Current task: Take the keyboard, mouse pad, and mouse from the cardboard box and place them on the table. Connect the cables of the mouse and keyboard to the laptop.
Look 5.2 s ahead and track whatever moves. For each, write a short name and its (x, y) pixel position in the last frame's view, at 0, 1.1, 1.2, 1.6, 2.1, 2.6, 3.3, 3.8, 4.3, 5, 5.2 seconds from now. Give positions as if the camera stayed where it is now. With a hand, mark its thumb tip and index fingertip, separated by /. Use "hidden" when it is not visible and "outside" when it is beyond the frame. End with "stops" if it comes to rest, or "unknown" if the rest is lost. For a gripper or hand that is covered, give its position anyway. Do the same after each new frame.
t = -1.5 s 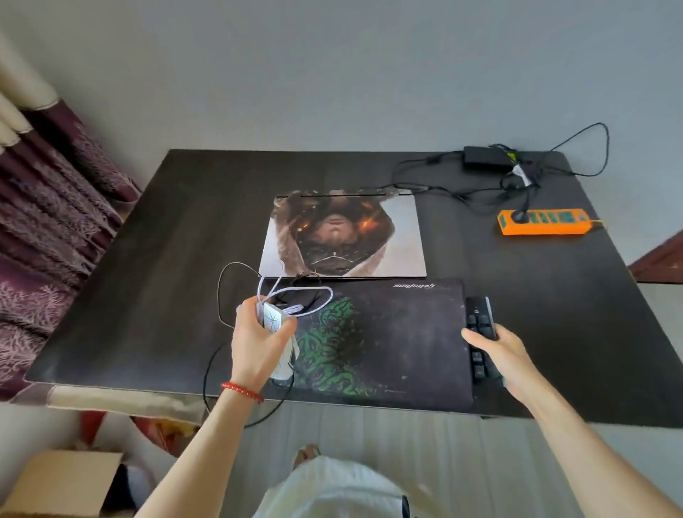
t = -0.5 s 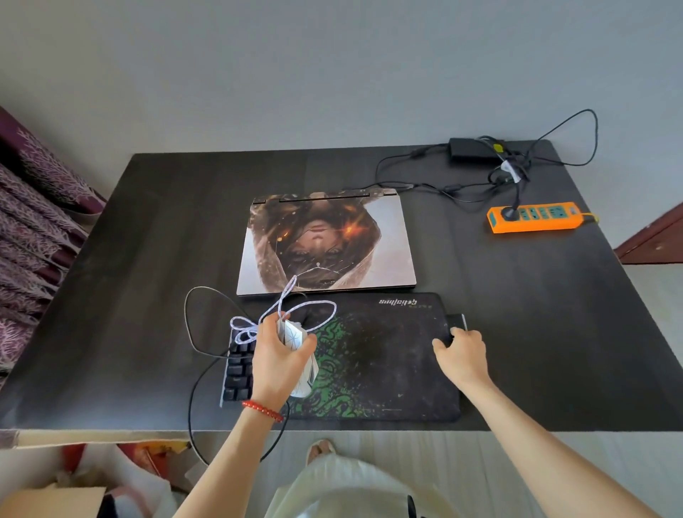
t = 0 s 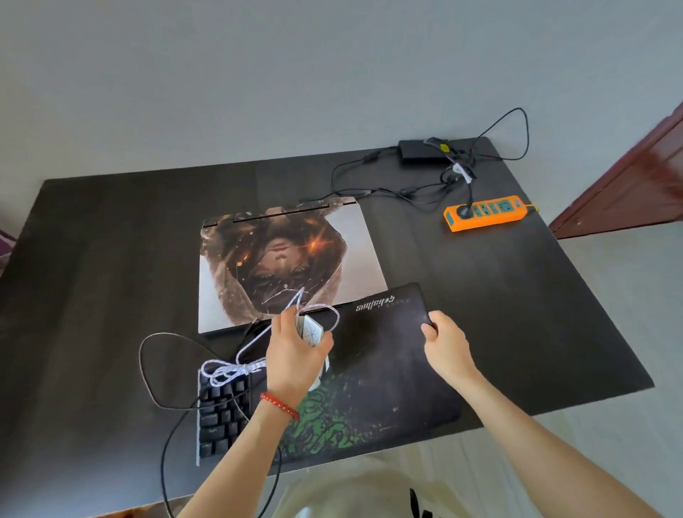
black and green mouse pad: (357, 374) (492, 309) (492, 309) (508, 303) stops
white wired mouse: (313, 347) (427, 292) (426, 291) (452, 297) (494, 289) (530, 295) stops
white braided mouse cable: (251, 347) (441, 267) (440, 267) (442, 263) (443, 270) (455, 276) (455, 271) (439, 251) (442, 202) (428, 231) (429, 233)
left hand: (328, 330)/(302, 313) (444, 280)/(417, 261) (443, 279)/(416, 261) (451, 258)/(438, 270) (473, 269)/(488, 270) (439, 260)/(442, 260) (453, 246)/(453, 233) (431, 212)/(433, 210) (393, 200)/(390, 188) (355, 248)/(340, 236) (353, 250)/(339, 238)
right hand: (430, 324)/(425, 327) (579, 272)/(568, 267) (578, 269)/(572, 270) (502, 283)/(486, 273) (489, 301)/(498, 262) (521, 295)/(546, 278) (485, 238)/(471, 248) (481, 193)/(479, 184) (480, 168)/(476, 173) (394, 246)/(386, 242) (394, 248)/(385, 246)

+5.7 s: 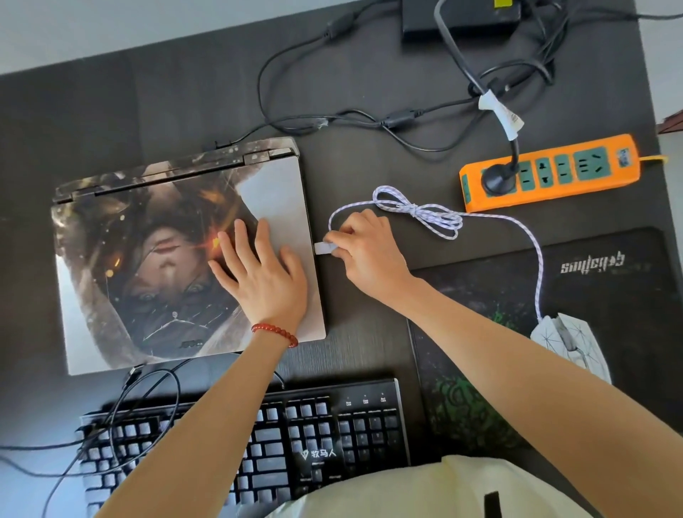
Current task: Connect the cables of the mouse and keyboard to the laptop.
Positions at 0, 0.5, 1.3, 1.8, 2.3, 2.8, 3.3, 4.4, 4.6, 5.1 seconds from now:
white braided mouse cable: (420, 213) (421, 213) (405, 214) stops
black keyboard cable: (130, 417) (130, 417) (111, 470) (83, 446) outside outside outside outside outside outside
left hand: (280, 253)/(262, 226) (279, 257)/(263, 228) (90, 457)/outside (64, 458)/(33, 420) outside outside outside (32, 351)/(50, 344) (31, 319)/(58, 295) (45, 295)/(66, 289)
right hand: (344, 243)/(332, 238) (349, 267)/(335, 241) (132, 415)/(104, 385) (108, 415)/(119, 392) outside outside (26, 379)/(51, 371) (84, 364)/(90, 333) (91, 341)/(91, 311) (70, 315)/(93, 281)

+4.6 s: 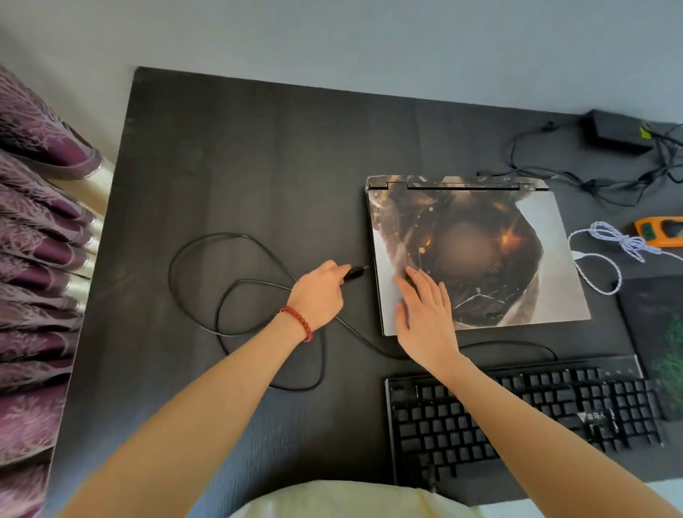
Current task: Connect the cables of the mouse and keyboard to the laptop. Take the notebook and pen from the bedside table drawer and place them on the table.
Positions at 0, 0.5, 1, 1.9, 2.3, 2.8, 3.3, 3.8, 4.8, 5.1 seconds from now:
black keyboard cable: (243, 299) (242, 296) (243, 292) (250, 284) (252, 280) (252, 280) (254, 280) (256, 298) hidden hidden
left hand: (331, 282)/(349, 265) (352, 262)/(353, 261) (355, 267)/(359, 259) (353, 275)/(357, 264) (353, 271)/(358, 261) (353, 268)/(357, 260) (359, 271)/(364, 260) (396, 288)/(388, 264) outside outside
right hand: (403, 305)/(397, 280) (392, 279)/(393, 256) (390, 281)/(392, 257) (390, 282)/(392, 258) (391, 282)/(392, 259) (390, 282)/(392, 259) (389, 283)/(392, 261) (453, 317)/(444, 294) outside outside

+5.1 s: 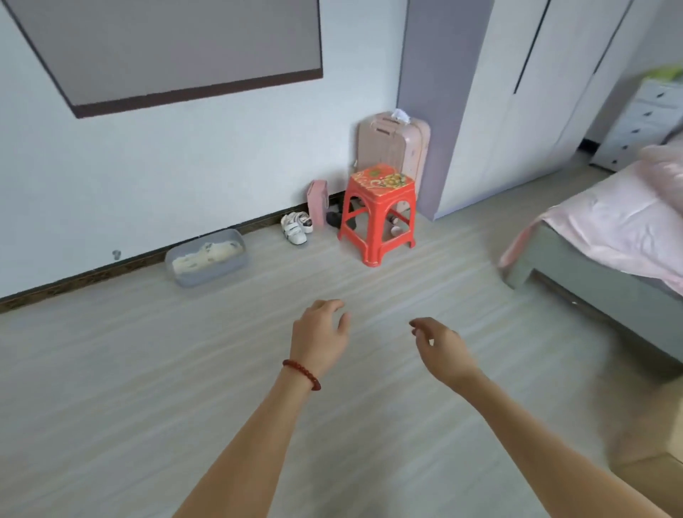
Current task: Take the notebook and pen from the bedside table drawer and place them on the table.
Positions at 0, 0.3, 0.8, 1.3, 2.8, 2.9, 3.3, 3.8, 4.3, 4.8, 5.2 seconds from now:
white top drawer: (662, 94) (662, 94) (662, 94) (662, 94) (662, 94) (662, 94) (662, 94) (664, 88) (665, 84) (664, 81) (669, 75)
left hand: (345, 314)/(342, 305) (433, 222)/(431, 218) (459, 138)/(455, 139) (508, 103)/(507, 105) (669, 60)/(668, 63) (676, 57)/(674, 59) (667, 68)/(666, 69) (655, 92)/(660, 89) (652, 95)/(656, 92) (647, 95)/(649, 94) (645, 97)/(642, 98)
right hand: (419, 330)/(409, 322) (487, 239)/(479, 236) (506, 149)/(500, 150) (540, 117)/(537, 119) outside outside outside outside/(682, 91) (678, 91)/(676, 92) (666, 95)/(662, 99) (660, 102)/(659, 104)

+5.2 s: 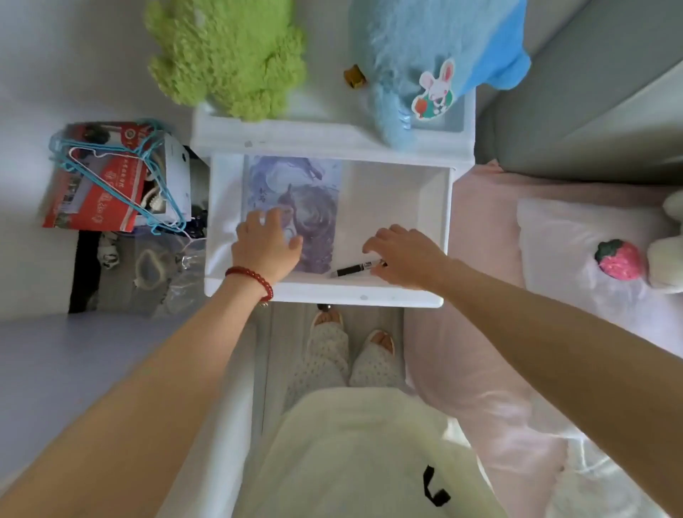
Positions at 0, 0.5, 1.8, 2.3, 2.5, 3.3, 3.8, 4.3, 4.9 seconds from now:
white top drawer: (329, 230) (329, 230) (329, 230) (329, 230) (329, 230) (340, 235) (341, 189) hidden hidden
purple illustrated notebook: (293, 214) (298, 220) (310, 237) (280, 271) (272, 265) (147, 203) (141, 167) (488, 304) outside
black pen: (363, 267) (360, 274) (415, 211) (161, 348) (134, 357) outside outside hidden hidden
left hand: (298, 235)/(284, 212) (319, 248)/(270, 203) (284, 251)/(285, 247) (268, 293)/(299, 254) (260, 249)/(290, 242) (153, 261)/(124, 227) (153, 230)/(131, 203) (449, 268)/(443, 276) outside
right hand: (371, 265)/(366, 245) (374, 286)/(376, 270) (410, 233)/(418, 253) (320, 307)/(302, 273) (311, 302)/(287, 270) (368, 306)/(325, 292) (352, 222)/(334, 199) (538, 308)/(524, 319) outside

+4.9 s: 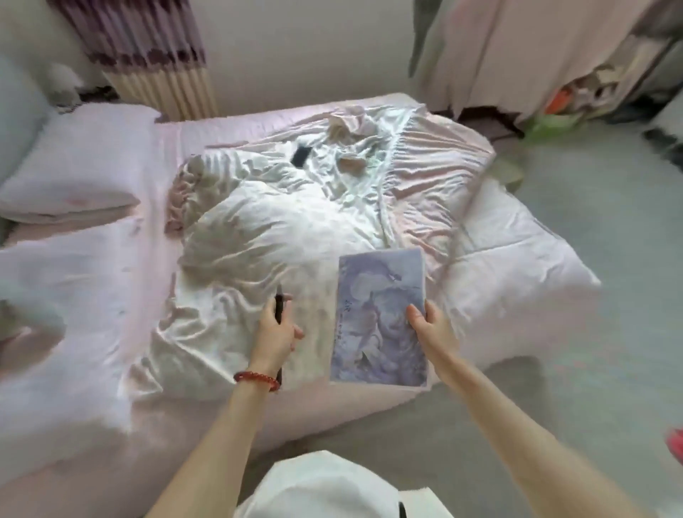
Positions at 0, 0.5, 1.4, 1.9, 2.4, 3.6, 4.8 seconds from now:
purple illustrated notebook: (379, 317) (660, 293) outside outside outside outside outside
black pen: (279, 326) (567, 242) outside outside outside outside outside
left hand: (288, 300)/(293, 297) (578, 230)/(590, 225) outside outside outside outside outside
right hand: (408, 307)/(400, 311) outside outside outside outside outside outside

